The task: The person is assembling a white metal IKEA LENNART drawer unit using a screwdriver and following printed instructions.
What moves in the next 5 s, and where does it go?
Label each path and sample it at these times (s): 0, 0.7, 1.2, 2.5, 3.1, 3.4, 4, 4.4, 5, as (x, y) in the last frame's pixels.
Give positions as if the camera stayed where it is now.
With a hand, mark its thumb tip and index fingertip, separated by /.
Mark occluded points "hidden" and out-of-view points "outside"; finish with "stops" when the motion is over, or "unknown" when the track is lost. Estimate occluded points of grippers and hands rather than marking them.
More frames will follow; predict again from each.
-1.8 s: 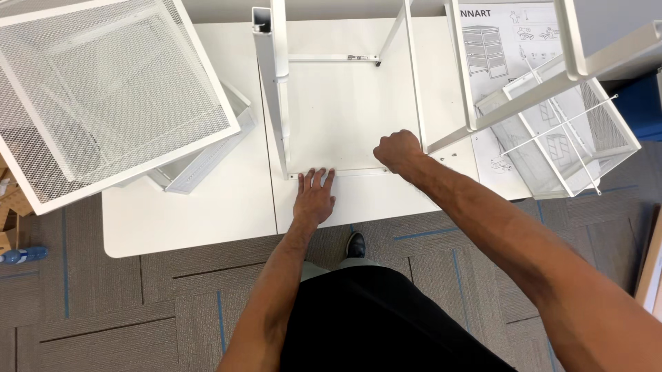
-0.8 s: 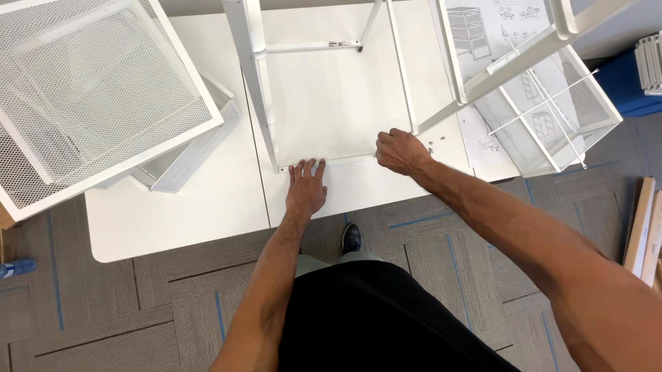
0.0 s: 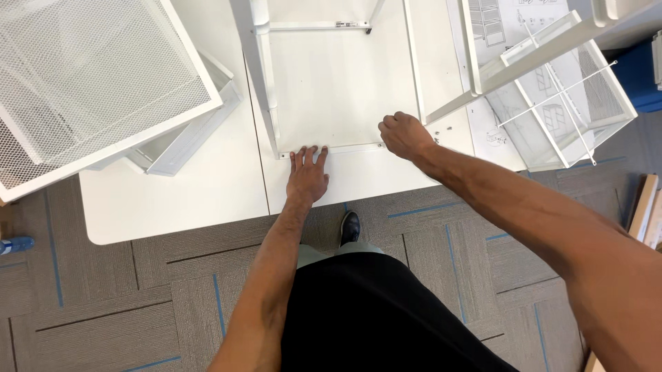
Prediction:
right hand: (402, 138)/(399, 136) (389, 151)/(392, 154) (393, 141)/(398, 145) (388, 162)/(392, 164) (390, 150)/(393, 155) (398, 138)/(401, 142) (393, 137)/(392, 140) (394, 142)/(393, 144) (394, 137)/(394, 137)

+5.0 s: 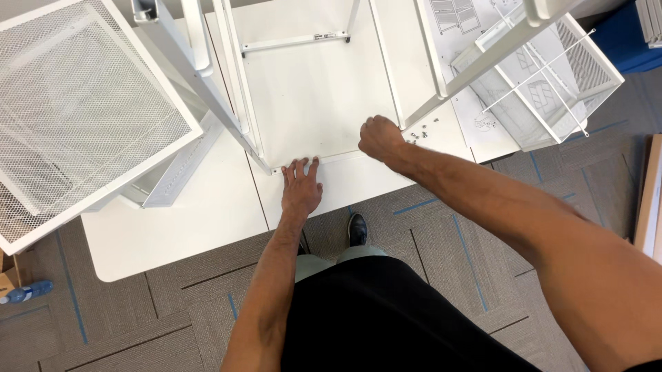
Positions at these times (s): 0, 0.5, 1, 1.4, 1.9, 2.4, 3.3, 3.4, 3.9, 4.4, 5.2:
left hand: (318, 185)/(316, 161) (318, 185)/(316, 161) (318, 186)/(315, 161) (377, 156)/(363, 125) (383, 155)/(375, 140) (386, 148)/(385, 126) (387, 139)/(384, 126) (387, 136)/(376, 123) (371, 141)/(386, 118) (385, 142)/(376, 128) (378, 142)/(382, 131)
right hand: (380, 141)/(381, 141) (378, 146)/(382, 148) (385, 150)/(383, 152) (379, 157)/(364, 141) (370, 170)/(358, 161) (381, 162)/(379, 148) (387, 150)/(393, 147) (388, 150)/(394, 146) (395, 144)/(395, 138) (397, 141)/(400, 136) (406, 136)/(406, 130)

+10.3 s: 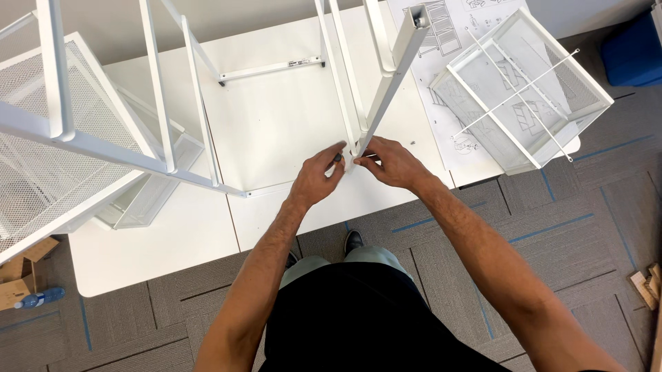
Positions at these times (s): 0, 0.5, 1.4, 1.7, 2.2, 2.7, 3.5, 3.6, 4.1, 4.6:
orange and black screwdriver: (338, 158) (342, 154) (336, 157) (330, 158) (327, 159) (315, 170) (332, 193) (331, 195) (318, 209) (293, 158)
left hand: (343, 161)/(345, 146) (343, 158)/(346, 142) (335, 160)/(340, 135) (322, 154)/(323, 134) (317, 154)/(315, 136) (301, 167)/(300, 152) (324, 199)/(315, 196) (323, 201)/(313, 200) (300, 213)/(300, 218) (287, 170)/(281, 159)
right hand: (358, 158)/(356, 151) (356, 157)/(356, 150) (358, 158)/(356, 149) (358, 158)/(357, 150) (359, 159)/(358, 152) (358, 159)/(358, 152) (360, 160)/(357, 151) (360, 162)/(358, 150) (355, 171)/(360, 154) (356, 164)/(361, 150)

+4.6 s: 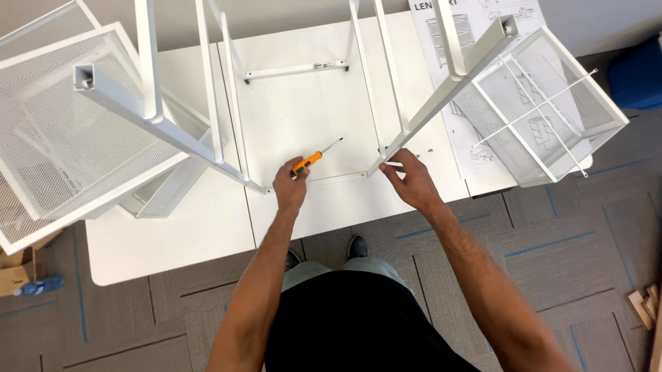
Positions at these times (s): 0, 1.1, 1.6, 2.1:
left hand: (306, 169)/(301, 158) (263, 187)/(248, 173) (256, 192)/(259, 187) (256, 194)/(259, 190)
right hand: (380, 166)/(385, 153) (375, 167)/(373, 160) (374, 173)/(374, 168) (369, 181)/(370, 170)

